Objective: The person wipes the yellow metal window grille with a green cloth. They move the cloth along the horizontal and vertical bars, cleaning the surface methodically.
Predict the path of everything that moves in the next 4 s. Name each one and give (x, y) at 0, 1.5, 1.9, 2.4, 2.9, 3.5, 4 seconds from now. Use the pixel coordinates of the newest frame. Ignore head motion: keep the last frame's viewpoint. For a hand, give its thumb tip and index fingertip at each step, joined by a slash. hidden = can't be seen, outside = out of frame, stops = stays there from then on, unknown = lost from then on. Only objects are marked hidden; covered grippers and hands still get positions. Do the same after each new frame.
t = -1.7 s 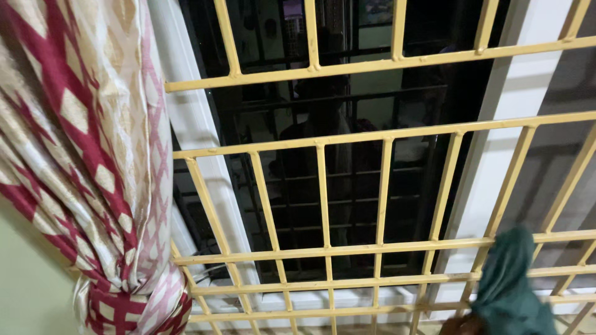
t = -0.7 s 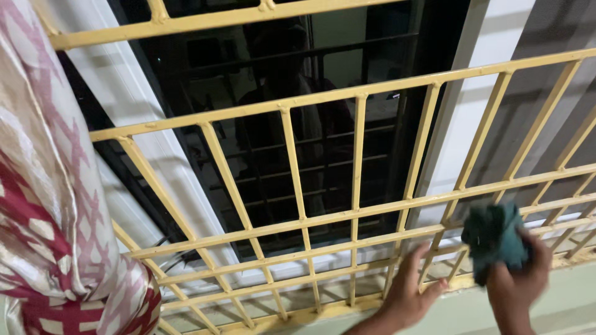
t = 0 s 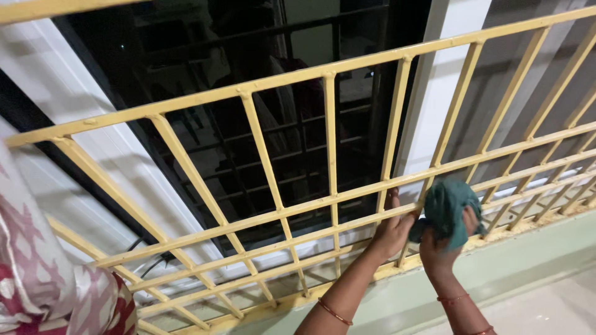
green cloth: (450, 210) (417, 239) (410, 232) (435, 251) (418, 230) (418, 249) (407, 246)
left hand: (413, 215)/(395, 188) (406, 281)/(381, 244) (402, 275)/(383, 240) (415, 271)/(393, 241) (396, 243)/(400, 226) (397, 250)/(401, 242) (396, 249)/(393, 235)
right hand: (431, 224)/(447, 205) (415, 253)/(417, 248) (399, 248)/(410, 249) (444, 240)/(445, 232) (423, 219)/(419, 212) (432, 257)/(430, 244) (398, 268)/(400, 254)

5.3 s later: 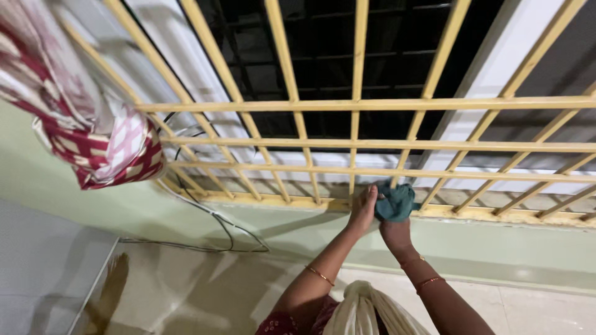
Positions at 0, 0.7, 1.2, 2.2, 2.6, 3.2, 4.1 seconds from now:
green cloth: (395, 201) (358, 189) (383, 175) (394, 173) (357, 179) (351, 210) (322, 210)
left hand: (377, 190)/(381, 195) (361, 195)/(352, 179) (343, 199)/(326, 175) (333, 230)/(326, 187) (334, 230)/(324, 192) (321, 203)/(309, 184) (256, 191)/(258, 185)
right hand: (383, 205)/(379, 197) (351, 200)/(348, 189) (378, 174)/(383, 167) (382, 165)/(400, 162) (363, 175)/(361, 174) (354, 201)/(359, 191) (310, 231)/(316, 211)

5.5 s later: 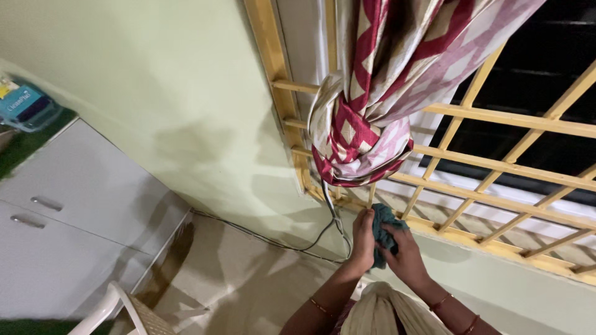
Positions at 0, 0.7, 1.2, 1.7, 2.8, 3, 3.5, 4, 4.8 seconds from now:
green cloth: (386, 230) (359, 199) (358, 208) (424, 239) (463, 218) (453, 236) (542, 239) (505, 247) (524, 256)
left hand: (370, 209)/(378, 209) (359, 212)/(339, 196) (380, 227)/(349, 213) (429, 268)/(409, 233) (451, 233)/(445, 213) (443, 261)/(437, 244) (514, 258)/(514, 233) (490, 281)/(488, 264) (518, 275)/(519, 250)
right hand: (381, 247)/(385, 223) (355, 217)/(351, 202) (362, 233)/(357, 219) (434, 248)/(431, 224) (453, 239)/(456, 229) (457, 257)/(452, 252) (533, 261)/(542, 240) (512, 268)/(510, 253) (520, 276)/(531, 261)

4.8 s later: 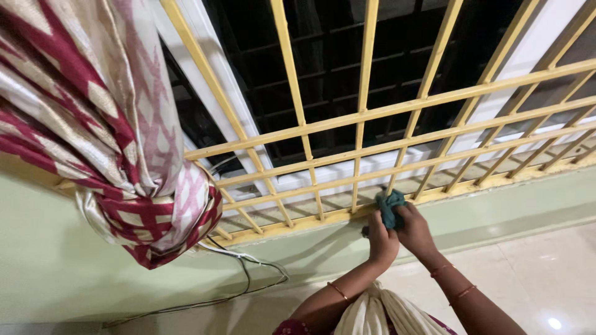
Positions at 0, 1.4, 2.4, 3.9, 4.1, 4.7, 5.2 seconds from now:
green cloth: (390, 207) (472, 172) (454, 198) (588, 131) (563, 159) (538, 133) (515, 190)
left hand: (394, 224)/(385, 204) (463, 191)/(469, 158) (441, 189)/(462, 168) (509, 189)/(507, 153) (512, 192)/(507, 154) (496, 199)/(482, 164) (564, 196)/(531, 159)
right hand: (395, 224)/(396, 209) (457, 183)/(467, 174) (461, 210)/(455, 202) (579, 135)/outside (554, 167)/(575, 156) (523, 135)/(523, 131) (526, 203)/(533, 190)

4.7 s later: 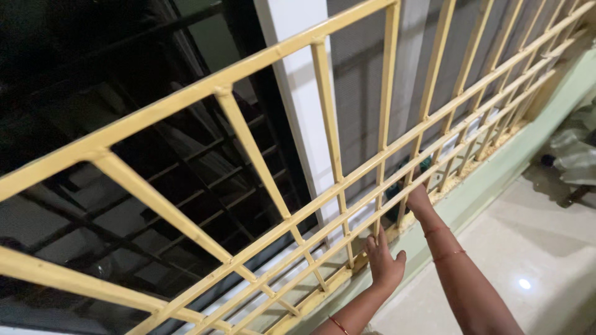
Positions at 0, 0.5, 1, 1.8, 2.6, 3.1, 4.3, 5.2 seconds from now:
green cloth: (410, 177) (419, 230) (458, 182) (484, 165) (519, 121) (543, 106) (526, 108) (493, 148)
left hand: (404, 256)/(378, 225) (449, 238)/(410, 213) (453, 175)/(457, 152) (485, 152)/(486, 131) (498, 141)/(503, 121) (500, 136)/(512, 118) (497, 133)/(514, 116) (476, 168)/(478, 147)
right hand: (400, 183)/(399, 178) (433, 240)/(432, 224) (441, 195)/(444, 181) (486, 159)/(487, 155) (512, 126)/(521, 121) (538, 106)/(550, 102) (521, 106)/(516, 103) (481, 158)/(484, 145)

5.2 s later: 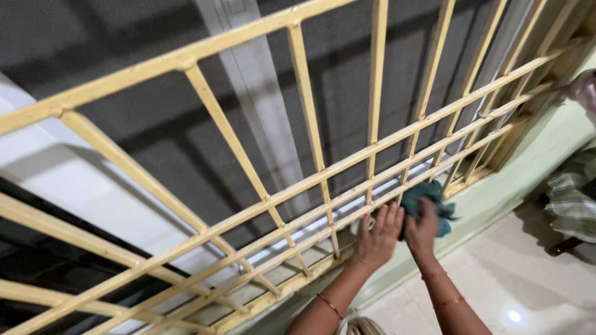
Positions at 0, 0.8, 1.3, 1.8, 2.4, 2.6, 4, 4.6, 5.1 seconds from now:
green cloth: (427, 205) (390, 224) (386, 221) (342, 224) (335, 272) (296, 251) (258, 287) (227, 326) outside
left hand: (393, 228)/(399, 206) (376, 251)/(371, 225) (374, 257)/(367, 228) (350, 261)/(332, 240) (315, 279)/(303, 265) (302, 277)/(279, 261) (250, 318)/(236, 299) (219, 334)/(202, 319) outside
right hand: (413, 213)/(420, 199) (384, 229)/(381, 209) (388, 231)/(391, 217) (347, 235)/(337, 214) (338, 276)/(333, 257) (308, 276)/(298, 257) (254, 280)/(249, 275) (236, 320)/(230, 300) outside/(220, 321)

